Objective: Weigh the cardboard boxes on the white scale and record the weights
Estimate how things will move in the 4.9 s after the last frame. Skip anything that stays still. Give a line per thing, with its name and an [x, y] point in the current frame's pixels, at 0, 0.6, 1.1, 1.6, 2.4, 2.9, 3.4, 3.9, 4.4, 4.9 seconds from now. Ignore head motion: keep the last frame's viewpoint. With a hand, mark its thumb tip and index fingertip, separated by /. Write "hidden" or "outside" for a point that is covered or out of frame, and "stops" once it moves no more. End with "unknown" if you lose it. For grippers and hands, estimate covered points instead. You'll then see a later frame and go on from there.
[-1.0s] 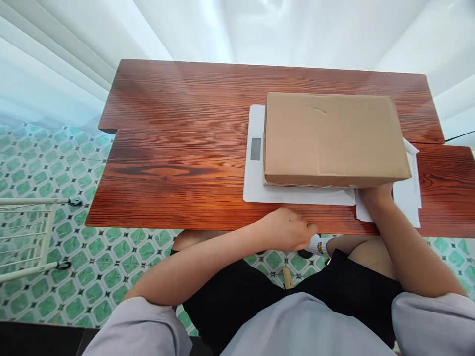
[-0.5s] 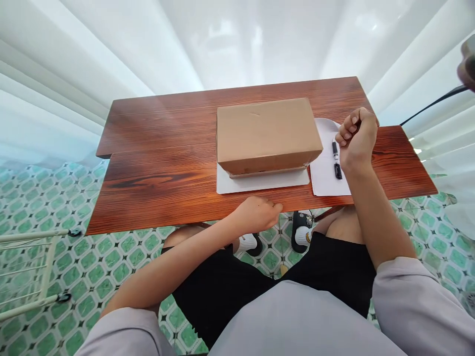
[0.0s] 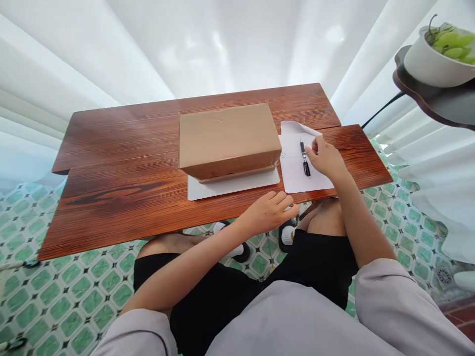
brown cardboard box: [229, 142] [229, 142] [229, 142] [233, 141] [107, 144] [110, 178] stops
black and silver pen: [305, 159] [305, 159] [305, 159] [305, 159] [305, 159] [305, 159] [305, 159] [305, 159] [304, 162] [323, 142]
left hand: [285, 209]/[290, 209] [276, 204]/[286, 200] [227, 180]/[231, 163] unknown
right hand: [308, 149]/[315, 151] [302, 150]/[308, 153] [304, 130]/[293, 132] [276, 132]/[267, 130] [152, 126]/[155, 122] [141, 162]/[143, 158] [148, 162]/[159, 153] [291, 139]/[294, 136] [303, 148]/[299, 146] [298, 133]/[295, 142]

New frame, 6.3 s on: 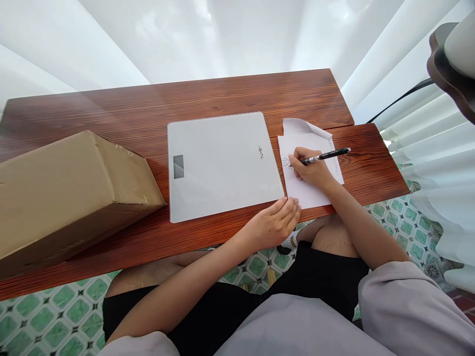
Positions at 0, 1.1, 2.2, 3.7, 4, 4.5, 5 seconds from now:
brown cardboard box: [70, 201] [70, 201] [70, 201] [74, 198] [60, 198] [89, 116] [230, 140]
black and silver pen: [322, 156] [325, 164] [308, 161] [300, 169] [300, 169] [300, 169] hidden
left hand: [291, 223]/[300, 207] [292, 224]/[300, 207] [294, 225]/[299, 209] outside outside unknown
right hand: [288, 157]/[298, 167] [301, 144]/[306, 150] [312, 150]/[296, 138] [80, 189]/[98, 160] [67, 186]/[87, 153] [158, 112]/[122, 70] [280, 138]/[260, 130]

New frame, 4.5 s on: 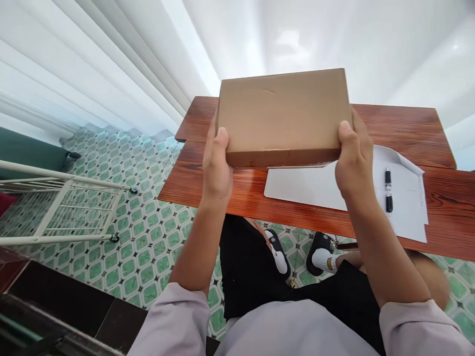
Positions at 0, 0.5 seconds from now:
brown cardboard box: [284, 118] [333, 150]
left hand: [226, 126]/[233, 107] [291, 147]/[293, 131]
right hand: [346, 125]/[331, 102] [392, 158]/[370, 148]

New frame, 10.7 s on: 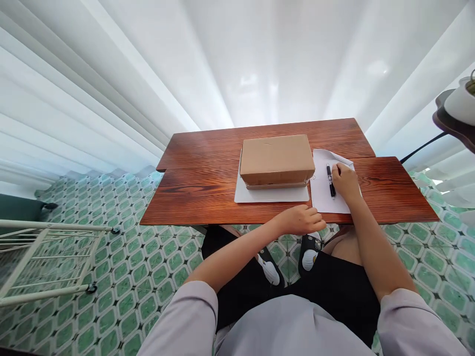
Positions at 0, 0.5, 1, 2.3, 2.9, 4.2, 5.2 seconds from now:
brown cardboard box: [276, 161] [276, 161] [277, 160] [233, 146] [181, 168] [184, 176] [193, 175]
left hand: [319, 222]/[316, 225] [227, 183]/[230, 176] [242, 160]/[242, 149] [190, 156]/[193, 144] [143, 180]/[148, 167] [153, 189]/[153, 179] [346, 225]/[358, 227]
right hand: [334, 167]/[337, 175] [334, 156]/[324, 154] [312, 157]/[304, 151] unknown

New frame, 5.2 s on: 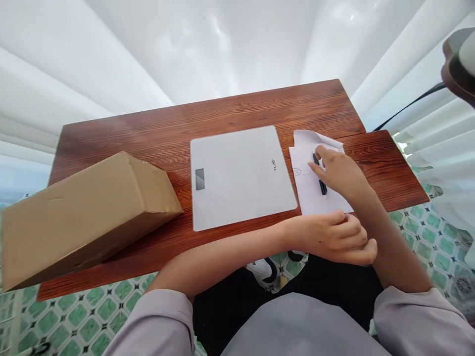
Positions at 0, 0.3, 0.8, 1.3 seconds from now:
black and silver pen: [320, 174] [323, 175] [356, 166] [336, 168]
left hand: [353, 249]/[367, 247] [345, 234]/[353, 231] [344, 231]/[348, 227] [345, 230]/[347, 227]
right hand: [311, 164]/[319, 162] [319, 162]/[309, 159] [325, 149]/[318, 160] [303, 167]/[313, 176]

